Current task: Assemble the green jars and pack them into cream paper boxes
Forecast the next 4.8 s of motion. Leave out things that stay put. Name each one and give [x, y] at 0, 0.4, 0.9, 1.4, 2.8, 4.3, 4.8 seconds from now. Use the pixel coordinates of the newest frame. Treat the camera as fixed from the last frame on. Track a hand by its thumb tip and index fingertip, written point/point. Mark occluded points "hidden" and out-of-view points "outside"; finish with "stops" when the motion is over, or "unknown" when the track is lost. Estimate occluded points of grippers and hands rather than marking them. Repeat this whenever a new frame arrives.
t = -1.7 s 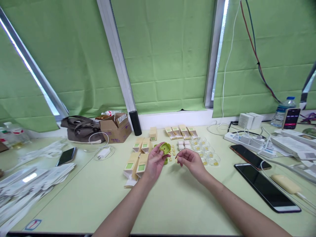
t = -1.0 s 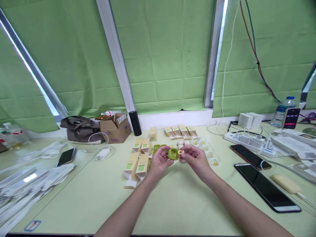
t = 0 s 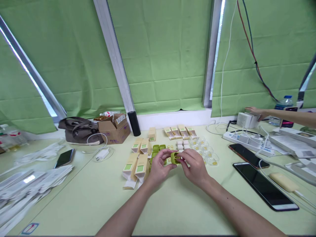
left hand: [177, 166]/[172, 154] [177, 166]/[173, 154] [177, 166]/[174, 153] [175, 161]/[173, 150] [172, 156]/[170, 158] [169, 154]/[168, 157] [164, 153]/[164, 148]
right hand: [180, 158]/[177, 158] [180, 158]/[176, 160] [180, 160]/[175, 158] [178, 161]/[175, 149] [179, 161]/[175, 152] [179, 159]/[176, 151] [181, 159]/[177, 149]

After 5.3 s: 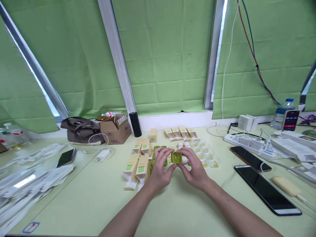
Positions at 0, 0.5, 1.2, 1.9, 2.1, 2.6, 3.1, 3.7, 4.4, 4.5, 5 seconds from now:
green jar lid: [176, 157] [175, 157] [175, 158] [175, 157] [176, 158] [176, 155] [174, 161] [176, 159] [166, 150] stops
left hand: [176, 164]/[175, 152] [175, 163]/[174, 152] [173, 163]/[174, 153] [174, 163]/[174, 153] [174, 163]/[174, 152] [174, 162]/[172, 152] [168, 156]/[171, 167] [175, 164]/[178, 153] [166, 152]/[166, 146] stops
right hand: [181, 163]/[177, 153] [181, 163]/[176, 157] [181, 163]/[174, 158] [181, 163]/[174, 160] [181, 163]/[175, 157] [180, 165]/[179, 151] [177, 166]/[174, 154] [179, 160]/[177, 152] [195, 161]/[191, 158] [196, 161]/[192, 159] [186, 151]/[185, 147]

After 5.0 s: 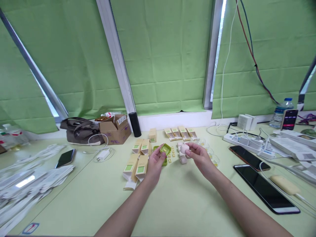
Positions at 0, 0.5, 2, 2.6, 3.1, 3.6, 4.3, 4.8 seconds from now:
green jar lid: [165, 149] [168, 151] [172, 157] stops
white inner cup: [184, 149] [183, 152] [177, 157] [177, 157] [177, 157] [174, 157] [176, 159] [176, 159]
left hand: [165, 152]/[165, 145] [170, 154]/[168, 146] [173, 158]/[171, 152] [177, 162]/[173, 154] [176, 163]/[174, 149] [175, 158]/[174, 150] [175, 159]/[176, 154] [174, 160]/[178, 154]
right hand: [185, 151]/[184, 146] [184, 156]/[182, 149] [177, 156]/[175, 155] [177, 157]/[175, 153] [177, 157]/[177, 154] [176, 163]/[175, 151] [177, 163]/[174, 155] [177, 163]/[173, 155]

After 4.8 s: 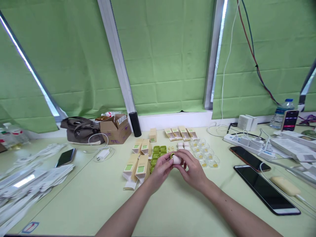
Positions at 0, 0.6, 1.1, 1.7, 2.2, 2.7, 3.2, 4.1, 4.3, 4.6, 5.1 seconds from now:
left hand: [174, 160]/[178, 154] [175, 159]/[176, 151] [178, 163]/[176, 151] [176, 159]/[177, 153] [177, 160]/[177, 153] [173, 157]/[176, 156] [171, 155]/[175, 155] [173, 163]/[177, 150] [174, 163]/[177, 153] [174, 158]/[168, 148] [172, 155]/[167, 148]
right hand: [177, 163]/[174, 155] [178, 162]/[174, 155] [179, 162]/[174, 153] [177, 162]/[174, 153] [177, 162]/[174, 153] [178, 162]/[175, 155] [177, 164]/[177, 150] [178, 156]/[182, 149] [181, 154]/[182, 149] [194, 143]/[193, 143] [211, 163]/[206, 164]

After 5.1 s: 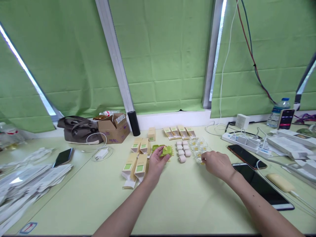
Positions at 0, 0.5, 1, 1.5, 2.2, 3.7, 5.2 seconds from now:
green jar lid: [167, 151] [163, 147] [163, 147] [163, 147] [163, 148] [160, 147] [166, 150]
clear jar shell with yellow sticker: [201, 158] [177, 149] [175, 148] [176, 148] [176, 145] [179, 149] [172, 156]
left hand: [171, 154]/[165, 147] [161, 149]/[162, 150] [161, 148]/[163, 148] [161, 148]/[164, 148] [160, 149]/[162, 147] [157, 148]/[161, 147] [164, 152]/[166, 146]
right hand: [209, 161]/[205, 162] [180, 146]/[179, 151] [178, 148]/[177, 149] [177, 154]/[177, 143] [177, 150]/[178, 141] [180, 153]/[178, 144] [169, 162]/[174, 152]

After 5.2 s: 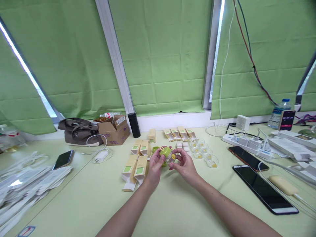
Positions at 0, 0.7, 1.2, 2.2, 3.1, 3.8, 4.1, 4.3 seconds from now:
green jar lid: [166, 152] [170, 153] [169, 152] [168, 152] [178, 146] [170, 153] stops
clear jar shell with yellow sticker: [172, 158] [174, 155] [171, 155] [171, 155] [180, 149] [174, 151] [172, 157] [170, 156]
left hand: [164, 154]/[166, 147] [166, 155]/[163, 146] [168, 155]/[164, 150] [167, 154]/[165, 150] [169, 157]/[168, 152] [168, 156]/[165, 148] [171, 158]/[167, 148] [170, 160]/[166, 147]
right hand: [169, 164]/[174, 154] [169, 162]/[177, 152] [168, 162]/[176, 152] [169, 163]/[174, 147] [185, 147]/[177, 151] [174, 158]/[180, 146] [173, 163]/[176, 148] [180, 158]/[182, 146]

